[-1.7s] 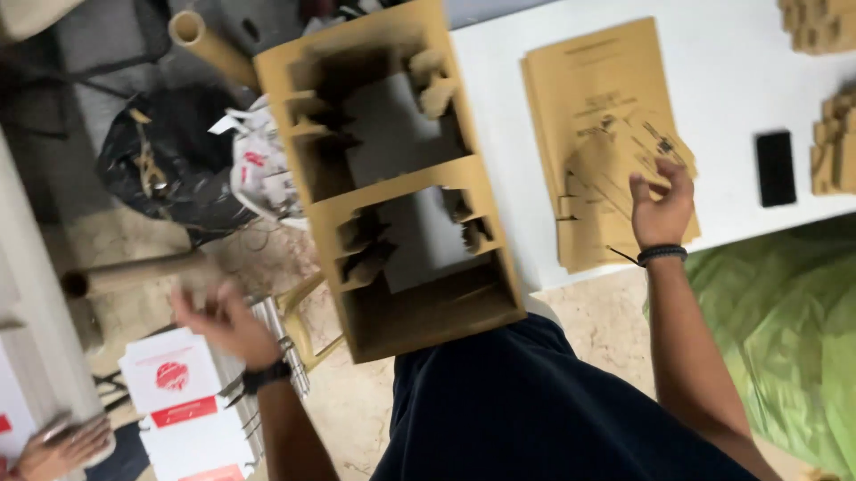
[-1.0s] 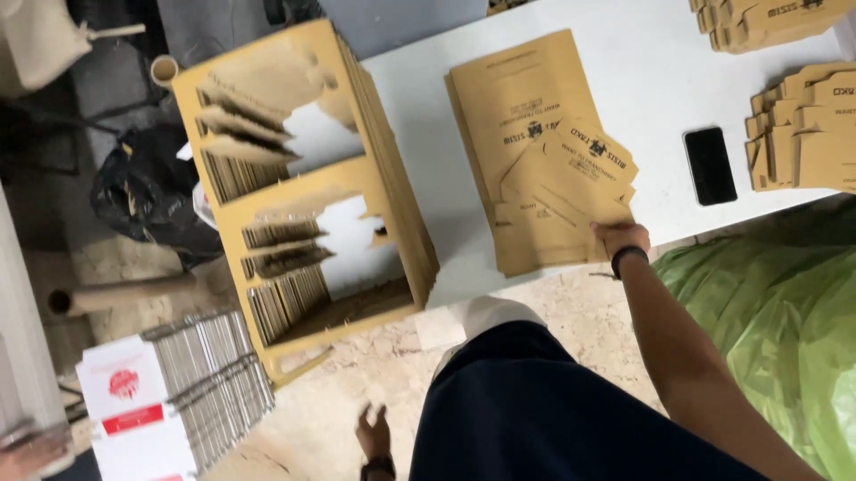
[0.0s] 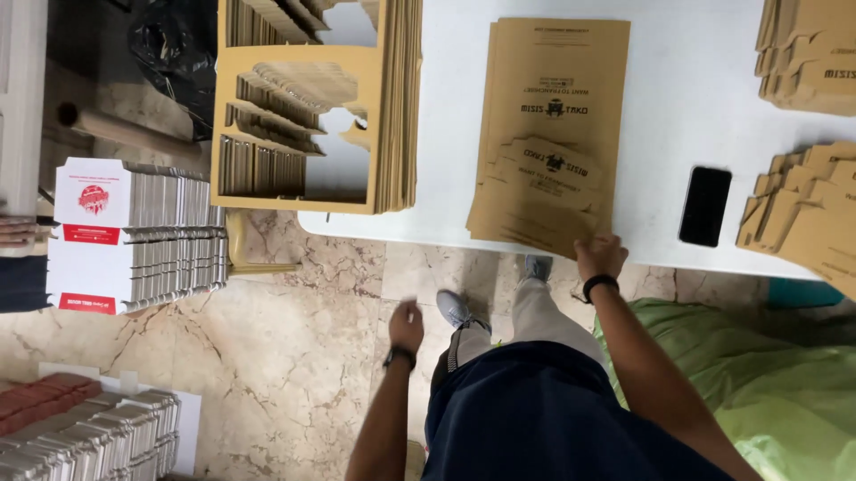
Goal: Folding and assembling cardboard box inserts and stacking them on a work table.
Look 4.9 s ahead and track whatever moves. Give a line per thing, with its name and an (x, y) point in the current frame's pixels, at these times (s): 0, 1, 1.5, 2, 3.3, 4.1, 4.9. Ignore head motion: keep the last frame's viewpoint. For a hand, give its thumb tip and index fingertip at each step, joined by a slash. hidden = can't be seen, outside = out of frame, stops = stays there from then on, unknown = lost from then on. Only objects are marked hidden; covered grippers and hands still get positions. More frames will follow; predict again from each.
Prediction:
bunch of brown die-cut box inserts: (548, 194) (563, 206) (526, 213) (559, 179) outside outside outside
stack of long brown printed cardboard sheets: (552, 123) (552, 123) (552, 123) (552, 123) (552, 123) (544, 133) (541, 150)
left hand: (416, 309)/(415, 304) (514, 233)/(503, 221) (507, 223)/(491, 209) (516, 215)/(520, 208) (634, 220)/(615, 205) (492, 232)/(469, 215) (494, 252)/(480, 251)
right hand: (573, 240)/(598, 238) (616, 231)/(607, 222) unknown

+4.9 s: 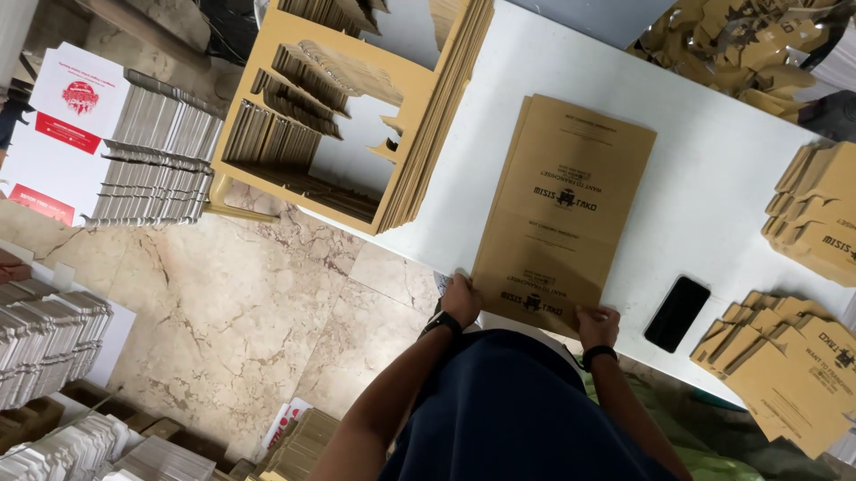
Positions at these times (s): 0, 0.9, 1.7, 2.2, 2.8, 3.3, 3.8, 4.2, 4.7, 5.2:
left hand: (481, 291)/(468, 285) (552, 273)/(542, 260) (504, 285)/(488, 276) (512, 276)/(489, 267) (529, 280)/(515, 262) (516, 275)/(503, 257) (515, 273)/(500, 256) (514, 267)/(499, 252) (516, 264)/(502, 252) (483, 272)/(465, 271)
right hand: (575, 307)/(597, 308) (608, 284)/(610, 289) (598, 287)/(621, 287) (598, 278)/(615, 283) (596, 286)/(605, 280) (599, 284)/(618, 280) (587, 281)/(610, 282) (585, 280)/(606, 280) (586, 280)/(604, 280) (585, 288)/(605, 291)

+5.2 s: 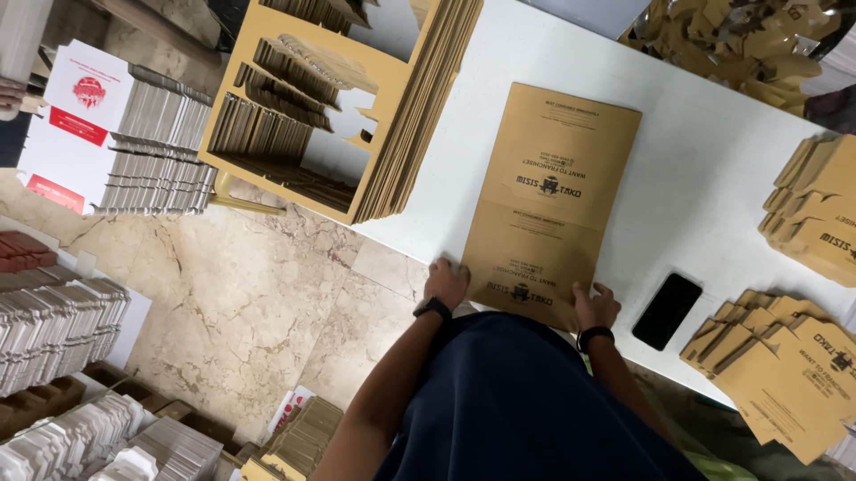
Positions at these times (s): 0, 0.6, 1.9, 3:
left hand: (469, 268)/(452, 266) (457, 279)/(453, 266) (467, 270)/(449, 269) (500, 273)/(480, 273)
right hand: (571, 285)/(593, 288) (555, 306)/(579, 304) (482, 270)/(487, 280) (487, 280)/(491, 289)

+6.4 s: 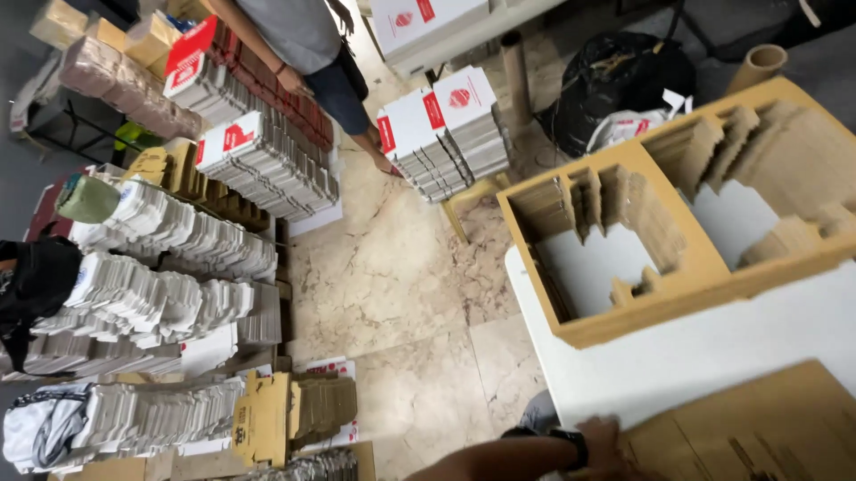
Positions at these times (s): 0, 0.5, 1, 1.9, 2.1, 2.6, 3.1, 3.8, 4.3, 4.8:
stack of long brown printed cardboard sheets: (736, 434) outside outside outside outside outside (712, 478) outside outside outside
left hand: (631, 458)/(613, 437) outside/(621, 454) outside/(606, 423) outside outside outside outside outside outside outside

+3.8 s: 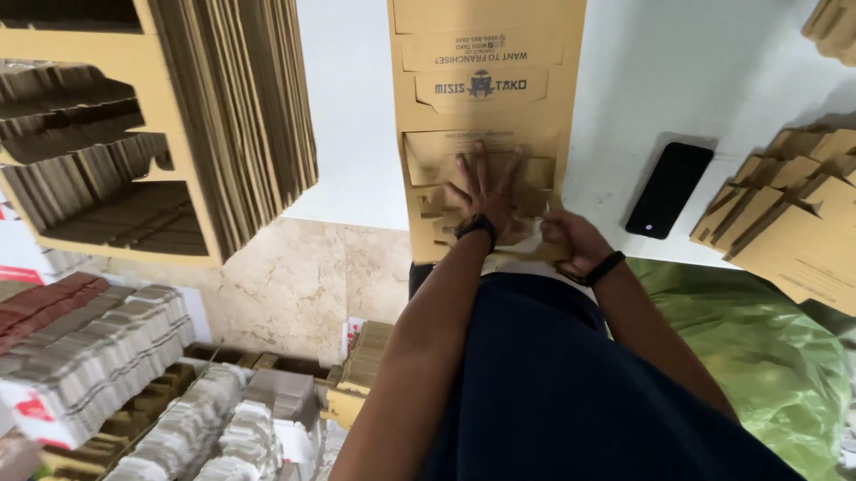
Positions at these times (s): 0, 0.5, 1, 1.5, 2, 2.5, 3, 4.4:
left hand: (513, 219)/(519, 150) (531, 202)/(496, 132) (530, 206)/(495, 132) (531, 206)/(496, 133) (532, 201)/(498, 134) (536, 199)/(496, 132) (521, 199)/(494, 133) (521, 196)/(494, 128)
right hand: (540, 206)/(542, 222) (534, 187)/(544, 212) (525, 195)/(545, 210) (537, 197)/(550, 215) (543, 194)/(549, 216) (534, 199)/(552, 216) (533, 195)/(552, 215) (572, 153)/(558, 148)

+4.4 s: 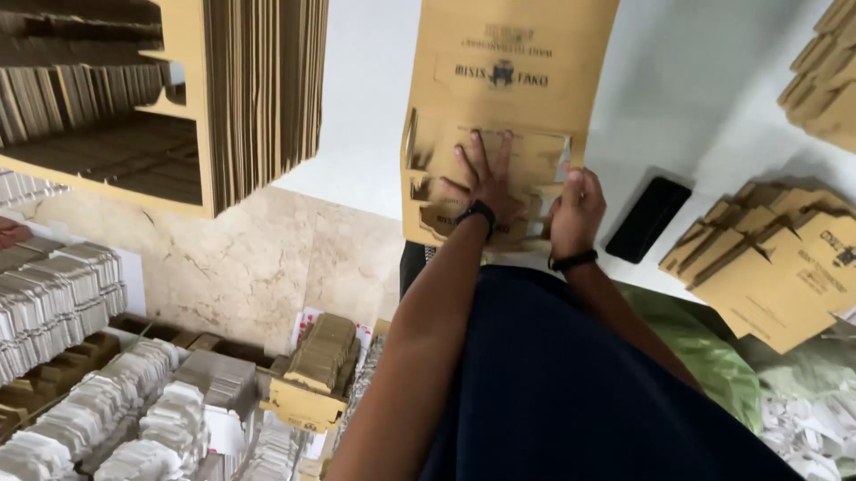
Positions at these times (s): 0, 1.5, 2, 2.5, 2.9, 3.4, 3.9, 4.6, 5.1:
stack of long brown printed cardboard sheets: (502, 107) (489, 108) (490, 111) (500, 105) (507, 136) (559, 133) outside (626, 274) (508, 131)
bunch of brown die-cut box inserts: hidden (481, 171) (484, 177) (507, 285) (741, 390) (803, 296) (791, 298) stops
left hand: (519, 206)/(506, 137) (471, 255)/(481, 242) (481, 237)/(461, 229) (486, 172)/(467, 171) (470, 243)/(464, 236) (487, 239)/(483, 233) unknown
right hand: (579, 172)/(564, 165) (509, 235)/(495, 235) (485, 228)/(496, 230) (524, 320)/(546, 317) (814, 429)/(804, 406) outside (575, 262)/(588, 213) (577, 300)/(588, 261) (534, 210)/(544, 207)

